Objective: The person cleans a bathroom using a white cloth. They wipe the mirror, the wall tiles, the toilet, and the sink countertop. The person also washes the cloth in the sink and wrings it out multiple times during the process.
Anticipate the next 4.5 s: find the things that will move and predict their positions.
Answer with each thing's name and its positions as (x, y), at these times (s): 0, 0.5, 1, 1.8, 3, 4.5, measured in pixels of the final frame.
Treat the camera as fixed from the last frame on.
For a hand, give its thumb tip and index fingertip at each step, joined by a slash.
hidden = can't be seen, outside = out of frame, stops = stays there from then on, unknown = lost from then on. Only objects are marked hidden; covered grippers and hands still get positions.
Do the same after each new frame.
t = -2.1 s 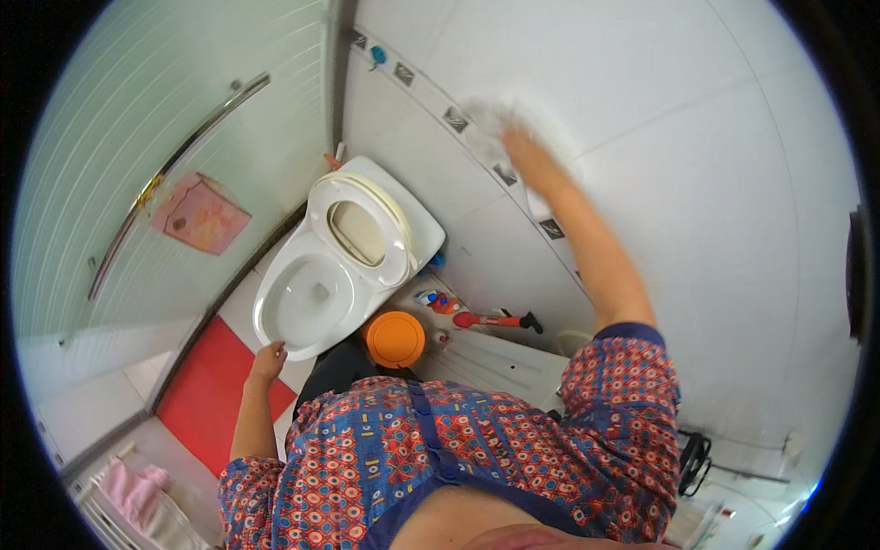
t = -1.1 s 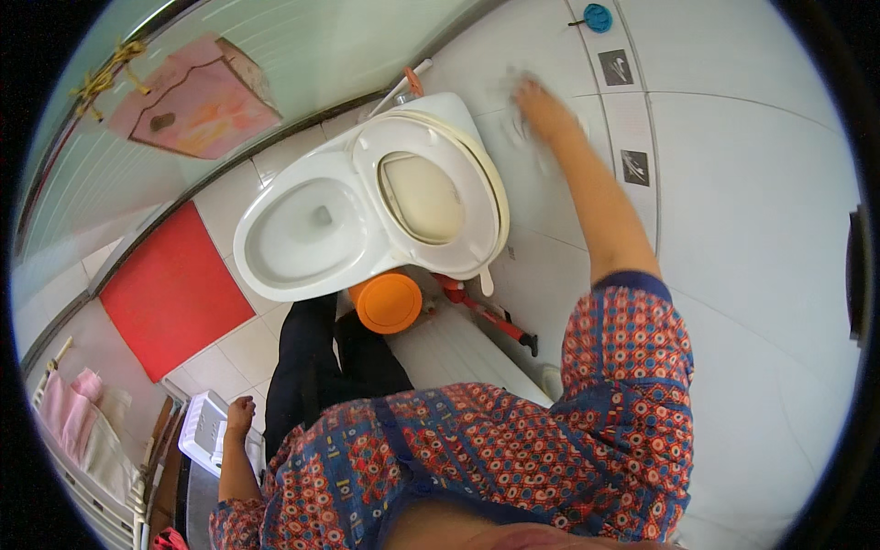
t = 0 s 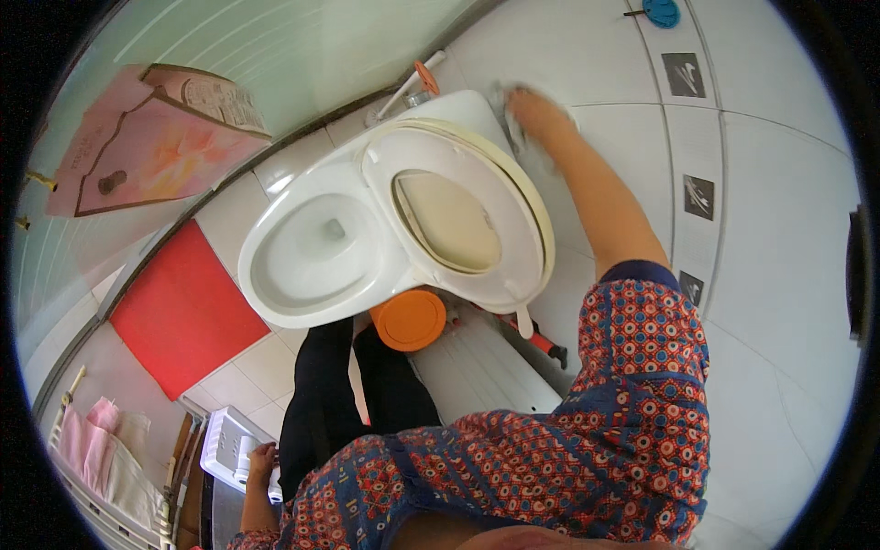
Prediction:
white cloth: (523, 121) (556, 248) (550, 254) (564, 236) (560, 171) (542, 298)
left hand: (270, 446)/(273, 442) (266, 436)/(269, 433) (243, 414)/(244, 409) (239, 392)/(241, 388) (228, 353)/(230, 350) (359, 341)/(363, 329)
right hand: (523, 116)/(512, 99) (558, 249)/(550, 233) (561, 265)/(556, 248) (568, 257)/(562, 235) (546, 191)/(535, 172) (538, 288)/(541, 282)

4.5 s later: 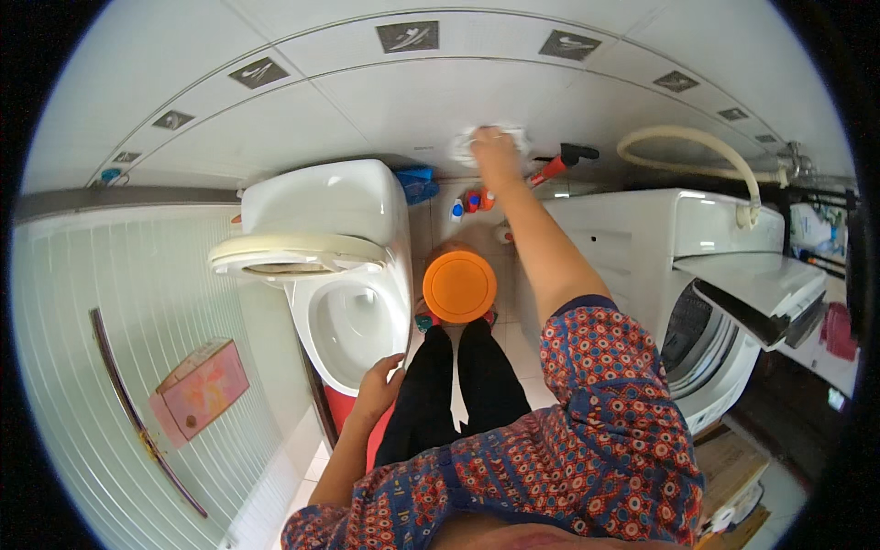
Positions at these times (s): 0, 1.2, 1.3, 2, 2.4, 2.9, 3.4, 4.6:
white cloth: (488, 146) (567, 137) (565, 139) (533, 104) (464, 159) (419, 111) (729, 68) (477, 359)
left hand: (399, 374)/(399, 359) (382, 399)/(380, 388) (383, 399)/(381, 387) (396, 404)/(394, 394) (385, 408)/(383, 398) (387, 394)/(385, 383) (387, 394)/(384, 378) (350, 370)/(348, 359)
right hand: (472, 146)/(465, 141) (587, 132)/(586, 127) (588, 132)/(587, 128) (520, 114)/(562, 105) (474, 145)/(480, 145) (441, 119)/(442, 92) (708, 75)/(743, 86) (476, 345)/(461, 331)

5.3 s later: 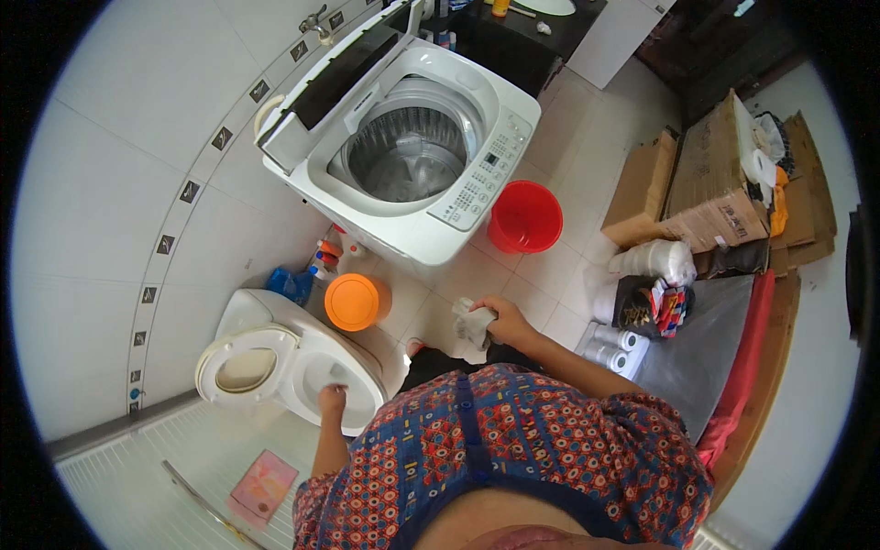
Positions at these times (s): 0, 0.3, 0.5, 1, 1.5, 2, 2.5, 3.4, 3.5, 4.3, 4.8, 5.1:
white cloth: (473, 322) (560, 303) (619, 290) (642, 260) (660, 188) (625, 109) (588, 81) (509, 29) (510, 28) (501, 12) outside outside
yellow long-handled scrub brush: (521, 11) (521, 11) (521, 11) (521, 11) (521, 11) (521, 11) (521, 11) outside outside outside outside outside
small crumpled white wad: (545, 27) (545, 27) (545, 27) (545, 27) (545, 27) (545, 27) (545, 27) hidden hidden (553, 9) (567, 10) (572, 12)
left hand: (342, 392)/(344, 389) (407, 376)/(393, 362) (453, 353)/(445, 341) (467, 293)/(460, 287) (527, 221)/(519, 218) (610, 106)/(618, 112) (579, 70)/(581, 70) (519, 36)/(508, 26) (523, 33)/(511, 24) (516, 14)/(501, 7) (494, 1)/outside outside
right hand: (486, 324)/(474, 310) (570, 310)/(563, 292) (621, 300)/(620, 282) (652, 270)/(650, 253) (668, 196)/(665, 184) (643, 117)/(637, 105) (642, 90)/(638, 88) (534, 23)/(525, 19) (535, 26)/(530, 22) (554, 8)/(550, 6) (564, 5)/(560, 2) (567, 5)/(562, 2)

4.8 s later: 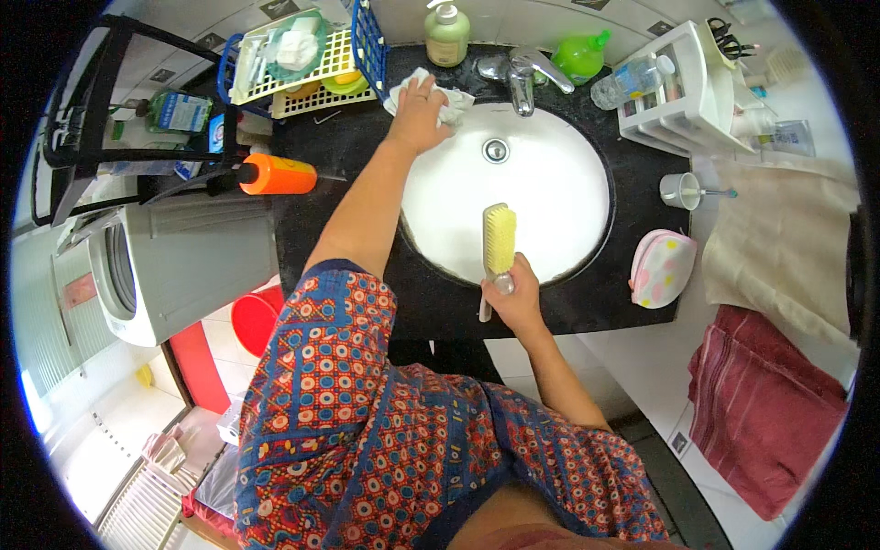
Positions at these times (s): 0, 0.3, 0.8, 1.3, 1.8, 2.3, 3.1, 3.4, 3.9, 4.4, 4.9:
white cloth: (428, 98) (432, 86) (353, 228) (307, 223) (312, 154) (338, 134) (317, 279) (324, 272) (340, 297) (398, 279) (549, 307)
yellow long-handled scrub brush: (496, 254) (503, 262) (418, 188) (362, 153) stops
small crumpled white wad: (503, 283) (508, 292) (448, 207) (361, 175) (354, 171) hidden hidden (342, 141) (339, 157) stops
orange bottle with black cap: (278, 175) (278, 175) (278, 175) (278, 175) (325, 145) (346, 168) (287, 127) stops
left hand: (442, 126)/(443, 102) (449, 112)/(448, 90) (366, 243)/(356, 221) (327, 238)/(312, 215) (341, 176)/(337, 148) (342, 156)/(349, 134) (327, 299)/(324, 281) (335, 294)/(332, 276) (348, 318)/(348, 299) (399, 307)/(410, 287) (534, 330)/(555, 317)
right hand: (486, 281)/(493, 267) (492, 287)/(498, 272) (429, 214)/(438, 202) (316, 188)/(327, 135) (325, 159)/(340, 123) (347, 181)/(367, 145) (277, 143)/(296, 108) (315, 151)/(336, 113) (390, 229)/(384, 205) (486, 313)/(484, 303) (610, 297)/(632, 281)

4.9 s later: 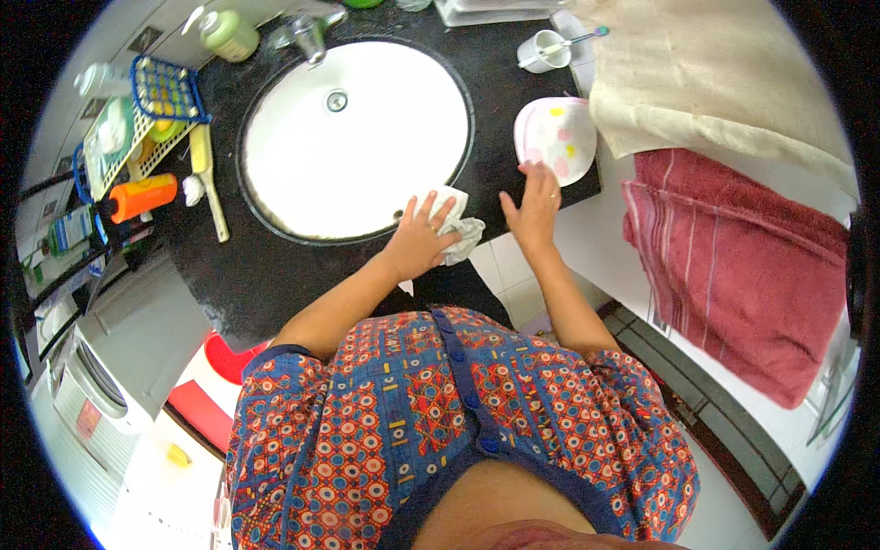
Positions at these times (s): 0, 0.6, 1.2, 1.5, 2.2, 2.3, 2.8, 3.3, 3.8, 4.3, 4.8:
white cloth: (448, 228) (551, 130) (540, 112) (484, 87) (511, 49) (528, 50) (505, 84) (400, 36) (379, 25) (381, 30) (394, 20)
pink and white dotted pouch: (555, 139) (590, 196) (577, 168) (550, 146) (542, 172) stops
white cup with toothbrush: (545, 51) (545, 51) (545, 51) (545, 51) (558, 93) (563, 102) (569, 95) (560, 57) (548, 50) stops
clear plastic water bottle: outside outside outside outside outside outside outside outside outside outside (476, 56)
left hand: (442, 257)/(458, 237) (558, 165)/(570, 145) (550, 149)/(560, 129) (493, 116)/(503, 90) (515, 73)/(525, 52) (532, 71)/(541, 52) (505, 112)/(521, 96) (413, 51)/(411, 34) (395, 37)/(383, 24) (406, 44)/(400, 29) (427, 14)/(420, 4)
right hand: (508, 194)/(523, 169) (592, 244)/(596, 233) (582, 215)/(585, 198) (538, 179)/(564, 139) (537, 108)/(575, 83) (540, 118)/(577, 92) (543, 111)/(582, 85) (537, 64)/(566, 54) (527, 84)/(562, 67) outside (496, 40)/(507, 19)

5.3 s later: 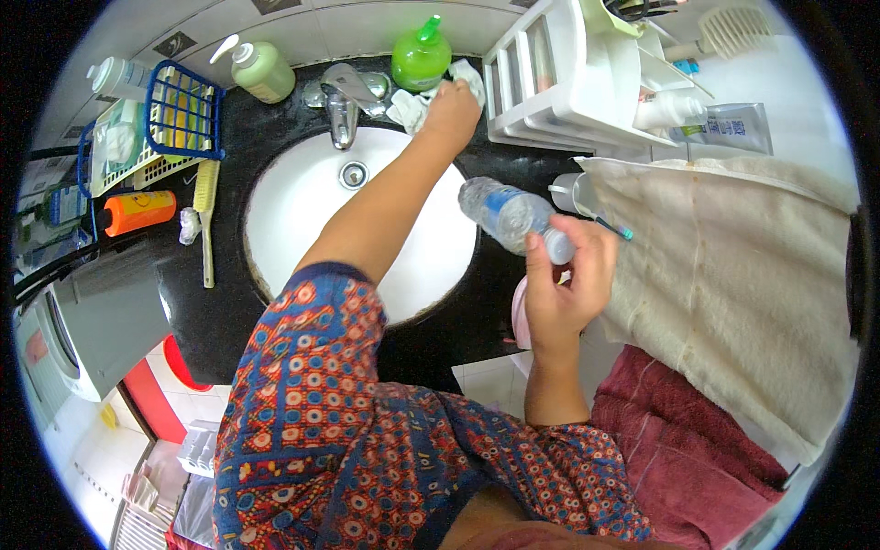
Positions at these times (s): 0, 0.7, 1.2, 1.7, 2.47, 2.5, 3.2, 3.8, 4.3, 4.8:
white cloth: (435, 98) (402, 112) (407, 105) (407, 70) (372, 176) (366, 186) (275, 130) (274, 106) (337, 109) (308, 120)
clear plastic water bottle: (512, 216) (479, 61) (488, 47) stops
bright green spray bottle: (421, 58) (421, 58) (414, 63) (480, 180) (441, 131) (436, 121) (396, 66) stops
pale green soap pump bottle: (261, 71) (261, 71) (261, 71) (261, 71) (261, 71) (261, 71) (261, 71) (289, 39) (320, 65) (252, 68)
left hand: (457, 110)/(456, 100) (398, 135)/(394, 120) (409, 133)/(404, 127) (421, 100)/(411, 92) (378, 185)/(369, 164) (369, 190)/(359, 171) (312, 149)/(274, 132) (296, 101)/(272, 80) (357, 61)/(368, 58) (318, 146)/(332, 129)
right hand: (535, 234)/(557, 218) (499, 36)/(515, 13) (437, 49)/(441, 34) (515, 181)/(519, 162) (480, 122)/(478, 105) (475, 110)/(474, 93) (266, 79)/(283, 35) (296, 36)/(310, 9) (337, 59)/(363, 29) (255, 65)/(267, 42)

